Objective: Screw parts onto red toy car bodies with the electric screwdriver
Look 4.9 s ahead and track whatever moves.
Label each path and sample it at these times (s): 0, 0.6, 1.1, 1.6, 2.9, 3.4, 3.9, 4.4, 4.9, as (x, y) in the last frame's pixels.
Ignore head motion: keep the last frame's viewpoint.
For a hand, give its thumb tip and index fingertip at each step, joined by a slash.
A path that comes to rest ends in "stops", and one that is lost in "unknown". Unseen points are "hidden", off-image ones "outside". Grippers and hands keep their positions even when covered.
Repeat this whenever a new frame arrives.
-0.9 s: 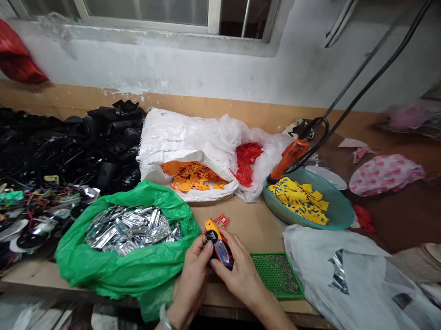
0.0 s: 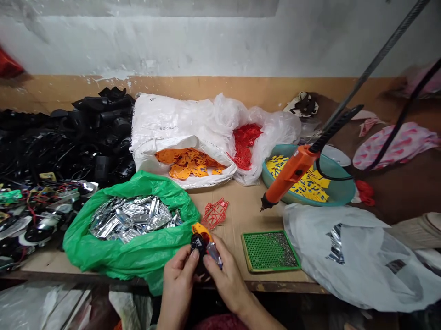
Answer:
red car body with yellow roof: (208, 244) (244, 228) (240, 225) (229, 227) (201, 250) outside outside hidden hidden
black toy car chassis: (201, 253) (224, 261) (220, 259) (220, 259) (220, 259) (220, 259) (220, 259) (219, 256) (203, 251)
red lattice car body: (215, 213) (215, 213) (215, 213) (215, 213) (215, 213) (215, 213) (215, 213) (215, 213) (213, 197)
left hand: (201, 250)/(202, 247) (220, 239)/(223, 237) (203, 243)/(201, 235) (222, 245)/(220, 232) (193, 242)/(194, 230) outside/(100, 298) (108, 320)/(102, 309) (223, 251)/(216, 233) (196, 247)/(195, 232)
right hand: (207, 251)/(204, 234) (255, 215)/(243, 216) (251, 213)/(238, 213) (238, 221)/(228, 210) (209, 258)/(209, 229) (245, 249)/(244, 226) (238, 235)/(236, 224) (234, 224)/(219, 217) (230, 199)/(224, 207)

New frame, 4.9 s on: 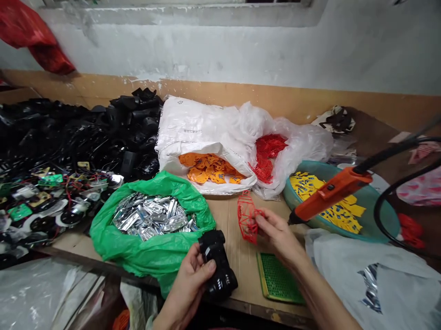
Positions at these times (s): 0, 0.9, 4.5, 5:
black toy car chassis: (217, 264) (233, 234) (228, 260) (233, 276)
red lattice car body: (247, 216) (235, 230) (227, 263) (234, 277)
left hand: (214, 261)/(211, 243) (240, 221)/(232, 217) (235, 263)/(229, 245) (241, 259)/(235, 245)
right hand: (252, 215)/(244, 221) (246, 248)/(246, 232) (215, 176)/(216, 171) (240, 230)/(240, 230)

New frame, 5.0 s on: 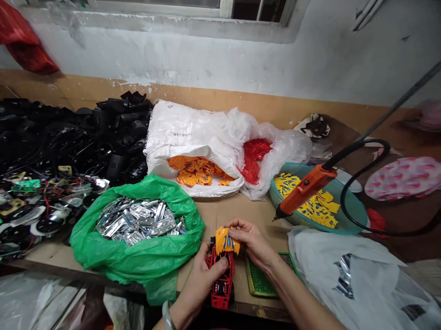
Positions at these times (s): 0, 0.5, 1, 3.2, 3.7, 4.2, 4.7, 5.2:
black toy car chassis: (221, 275) (224, 282) (224, 285) hidden hidden (233, 260) (250, 254) (248, 260)
red lattice car body: (221, 275) (224, 281) (214, 287) hidden hidden (233, 258) (250, 252) (248, 258)
orange car hood piece: (227, 241) (227, 243) (226, 249) (216, 247) (226, 240) (233, 234) (247, 221) (247, 227)
left hand: (228, 256)/(223, 244) (230, 245)/(228, 247) (229, 251)/(240, 280) unknown
right hand: (227, 229)/(227, 230) (231, 232)/(229, 235) (226, 253)/(223, 243) (225, 239)/(218, 235) (306, 223)/(300, 227) (296, 205)/(296, 202) (298, 202)/(297, 199) (307, 212)/(305, 191)

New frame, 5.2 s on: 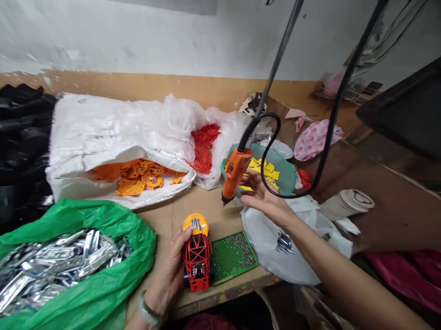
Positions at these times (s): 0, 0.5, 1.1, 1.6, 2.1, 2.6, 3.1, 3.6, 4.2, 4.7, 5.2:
orange electric screwdriver: (236, 172) (238, 192) (252, 227) (252, 227) (251, 227) (244, 235) (198, 235) (177, 251) (253, 230) (262, 229) (258, 233)
black toy car chassis: (198, 260) (184, 303) (189, 307) (189, 307) (191, 311) (190, 312) (184, 314) (179, 314) (181, 314) (185, 310) (190, 306)
red lattice car body: (198, 258) (184, 300) (189, 304) (190, 304) (191, 308) (190, 308) (184, 308) (180, 310) (181, 310) (185, 307) (190, 304)
orange car hood piece: (196, 225) (186, 256) (191, 260) (192, 261) (194, 262) (192, 263) (188, 264) (184, 265) (186, 263) (189, 261) (193, 260)
left hand: (196, 228)/(199, 228) (185, 258)/(190, 256) (191, 262)/(195, 259) (192, 263)/(196, 260) (193, 264)/(196, 263) (193, 266)/(194, 262) (186, 267)/(190, 263) (184, 270)/(186, 260) (188, 266)/(189, 261) (191, 264)/(191, 260) (193, 264)/(194, 261)
right hand: (241, 195)/(240, 174) (227, 206)/(234, 187) (232, 221)/(235, 214) (233, 223)/(237, 216) (232, 224)/(237, 217) (230, 224)/(229, 213) (199, 226)/(202, 215) (187, 240)/(192, 230) (235, 225)/(238, 216) (241, 226)/(245, 219) (241, 227)/(244, 219)

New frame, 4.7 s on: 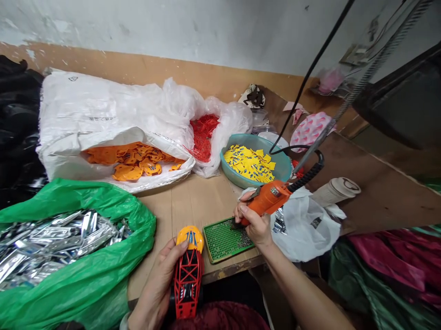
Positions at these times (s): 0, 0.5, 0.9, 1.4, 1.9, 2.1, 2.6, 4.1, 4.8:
orange electric screwdriver: (265, 201) (263, 202) (273, 190) (260, 191) (258, 198) (254, 200) (262, 209) (273, 192) (247, 194)
left hand: (193, 240)/(192, 239) (195, 240)/(194, 239) (196, 237)/(195, 237) (193, 239)/(194, 238) (193, 239)/(194, 233) (195, 239)/(193, 235) (186, 241)/(183, 241) (189, 250)/(191, 242) (186, 251)/(189, 241)
right hand: (242, 205)/(244, 199) (242, 206)/(244, 199) (237, 203)/(236, 195) (219, 209)/(219, 200) (213, 218)/(216, 209) (209, 223)/(212, 215) (233, 220)/(233, 212) (230, 209)/(230, 200) (205, 214)/(206, 204)

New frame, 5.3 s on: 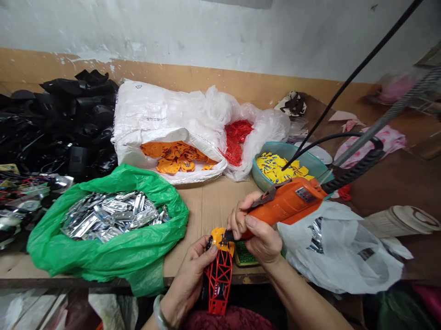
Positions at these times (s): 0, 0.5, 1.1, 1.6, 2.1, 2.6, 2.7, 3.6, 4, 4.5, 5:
orange electric screwdriver: (283, 205) (275, 207) (271, 143) stops
black toy car chassis: (219, 280) (217, 280) (201, 251) (207, 258) (207, 251) (203, 243) (201, 241) (193, 240) stops
red lattice car body: (219, 277) (217, 277) (201, 249) (207, 257) (207, 250) (203, 242) (201, 239) (193, 236) stops
orange car hood piece: (222, 239) (221, 240) (196, 218) (200, 227) (204, 224) (203, 217) (202, 216) (197, 211) stops
green perforated screw tray: (247, 252) (247, 252) (247, 252) (247, 252) (264, 239) (259, 240) (249, 239) stops
left hand: (221, 246)/(222, 238) (218, 245)/(220, 238) (195, 225)/(198, 218) (212, 246)/(203, 229) (219, 238)/(204, 226) unknown
right hand: (247, 217)/(246, 209) (240, 221)/(239, 212) (218, 239)/(224, 213) (231, 260)/(226, 240) (284, 248)/(277, 241) (277, 239)/(273, 245) (270, 235)/(266, 241) (257, 243)/(248, 229) (247, 251)/(245, 231) (244, 254)/(239, 235) (249, 246)/(244, 231)

